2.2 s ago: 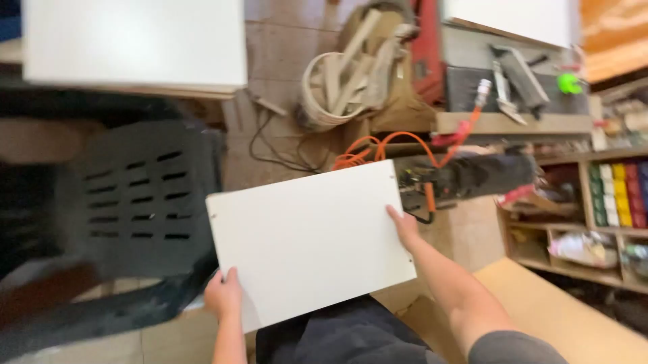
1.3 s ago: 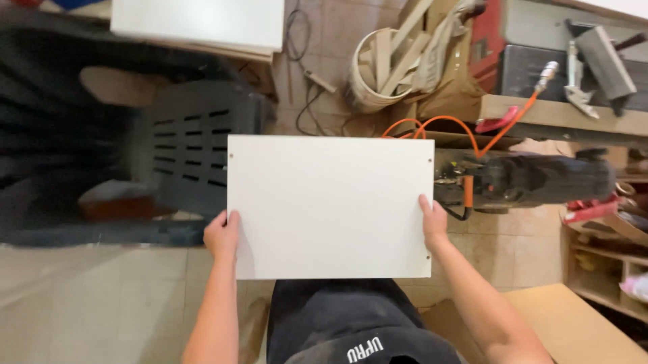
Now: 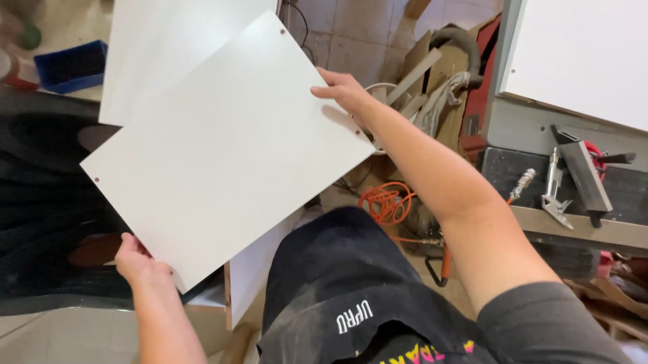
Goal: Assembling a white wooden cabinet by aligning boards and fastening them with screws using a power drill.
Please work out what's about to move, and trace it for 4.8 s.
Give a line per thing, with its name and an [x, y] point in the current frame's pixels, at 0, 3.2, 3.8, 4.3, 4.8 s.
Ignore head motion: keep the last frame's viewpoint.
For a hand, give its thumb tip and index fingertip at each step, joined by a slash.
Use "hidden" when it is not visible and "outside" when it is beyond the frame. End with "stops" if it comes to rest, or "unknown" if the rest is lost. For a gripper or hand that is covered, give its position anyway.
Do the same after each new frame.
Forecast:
white panel with corner holes: [228, 152] hidden hidden [245, 102] [225, 96]

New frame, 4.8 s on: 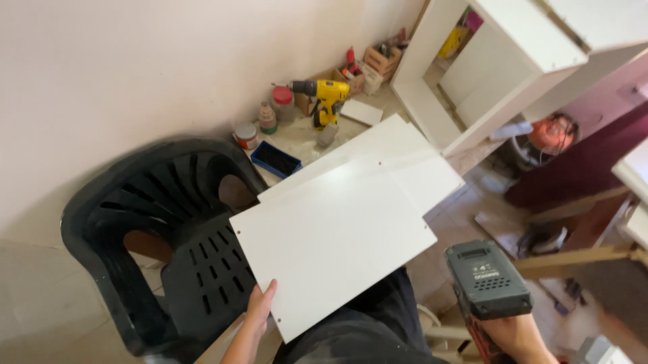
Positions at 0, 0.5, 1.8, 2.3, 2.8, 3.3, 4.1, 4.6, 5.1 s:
orange and black cordless drill: [491, 308] [484, 329] outside outside [162, 292] [202, 275] [201, 283] stops
white board with raw wood edge: hidden outside outside outside outside outside outside outside [233, 357]
left hand: [273, 279]/[266, 278] [274, 291]/[268, 292] outside outside [173, 294]/[155, 296] [202, 277]/[192, 278] [212, 326]/[196, 312] outside outside
right hand: [469, 302]/[471, 291] [473, 327]/[473, 313] outside outside outside [238, 356]/[250, 337] [244, 354]/[252, 337] [264, 360]/[267, 347] [268, 349]/[272, 326]

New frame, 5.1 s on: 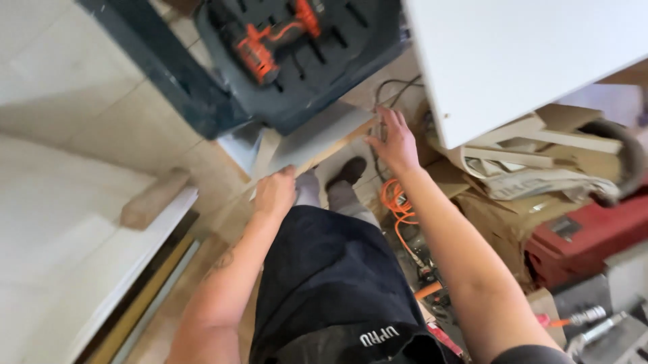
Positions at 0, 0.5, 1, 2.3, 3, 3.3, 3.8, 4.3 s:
white panel with corner holes: [526, 45] outside outside [389, 245] [395, 234] [384, 228] [374, 210] [374, 204]
white board with raw wood edge: [316, 140] [314, 129] [306, 143] hidden hidden [324, 125] stops
left hand: [288, 183]/[290, 174] [278, 169]/[277, 160] [410, 129]/[386, 101] [250, 169]/[263, 167] [288, 157]/[279, 169] [292, 158]/[282, 169] [295, 160]/[284, 168] [297, 163]/[286, 163]
right hand: [369, 137]/[378, 111] [638, 49]/[594, 36] [647, 12]/[617, 11] [516, 310]/[492, 273] [456, 297]/[438, 288] [453, 302]/[437, 294] [448, 293]/[434, 289] [445, 291]/[431, 287]

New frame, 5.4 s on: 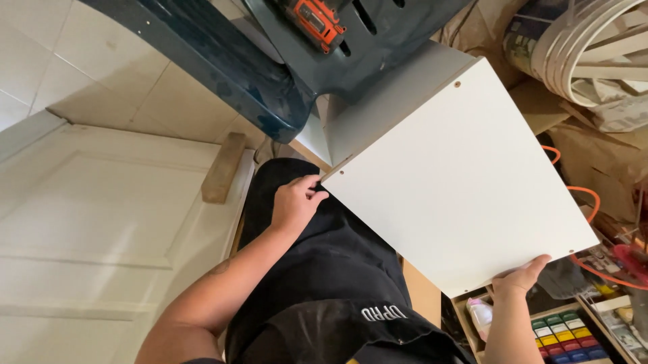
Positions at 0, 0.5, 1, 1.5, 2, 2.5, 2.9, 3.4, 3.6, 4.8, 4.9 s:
white panel with corner holes: [466, 182] [460, 183] [462, 183] [460, 191] [459, 189] [455, 189] [454, 188] [458, 189] [455, 185] [445, 182] [445, 182]
white board with raw wood edge: [390, 106] [389, 104] [390, 95] [393, 125] [403, 119] [412, 114] [409, 110] [360, 111] [375, 102] [398, 103] [398, 103]
left hand: [326, 194]/[322, 181] [329, 189]/[323, 179] [346, 170]/[340, 156] [459, 70]/[480, 58] [463, 85]/[473, 63] [468, 88]/[469, 75] [466, 83]/[466, 74] [465, 82]/[487, 37] [448, 90]/[423, 71] [453, 69]/[472, 61] [454, 69]/[473, 61]
right hand: [549, 257]/[527, 249] [543, 256]/[524, 253] [549, 251]/[527, 257] [543, 251]/[524, 253] [542, 249]/[520, 249] [540, 252]/[512, 251] [538, 249]/[510, 251] [537, 248]/[507, 251] stops

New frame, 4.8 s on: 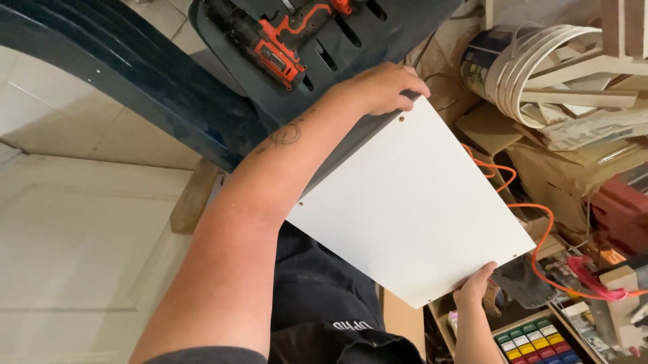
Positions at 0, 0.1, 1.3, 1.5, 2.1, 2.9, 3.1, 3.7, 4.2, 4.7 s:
white panel with corner holes: [410, 207] [410, 208] [412, 199] [413, 198] [416, 198] [414, 194] [416, 194] [419, 195] [415, 195] [413, 198]
white board with raw wood edge: [359, 136] [359, 137] [332, 131] [330, 131] [333, 129] [341, 132] [341, 130] [342, 134] stops
left hand: [407, 106]/[423, 99] [407, 107]/[424, 99] [394, 126]/[377, 121] [391, 123]/[374, 121] [391, 121]/[373, 121] [289, 218]/[284, 221] [282, 205]/[292, 212] [292, 218]/[291, 211] stops
right hand: [496, 264]/[476, 267] [495, 264]/[475, 268] [493, 252]/[477, 258] [494, 250]/[480, 257] [499, 247]/[487, 260] [505, 254]/[481, 254] [505, 256]/[483, 253] [508, 260]/[481, 257] [507, 258]/[481, 255] [507, 259]/[486, 263]

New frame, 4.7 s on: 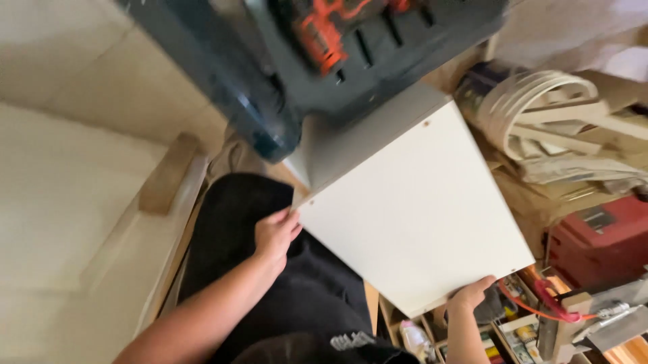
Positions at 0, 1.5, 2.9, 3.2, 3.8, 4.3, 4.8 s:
white board with raw wood edge: [364, 133] [366, 135] [393, 133] [384, 140] [385, 137] [395, 138] hidden
left hand: [299, 208]/[296, 204] [300, 211]/[292, 205] [438, 93]/[447, 95] [421, 101]/[428, 106] [419, 101]/[420, 111] [440, 105]/[441, 100] [424, 100]/[432, 109]

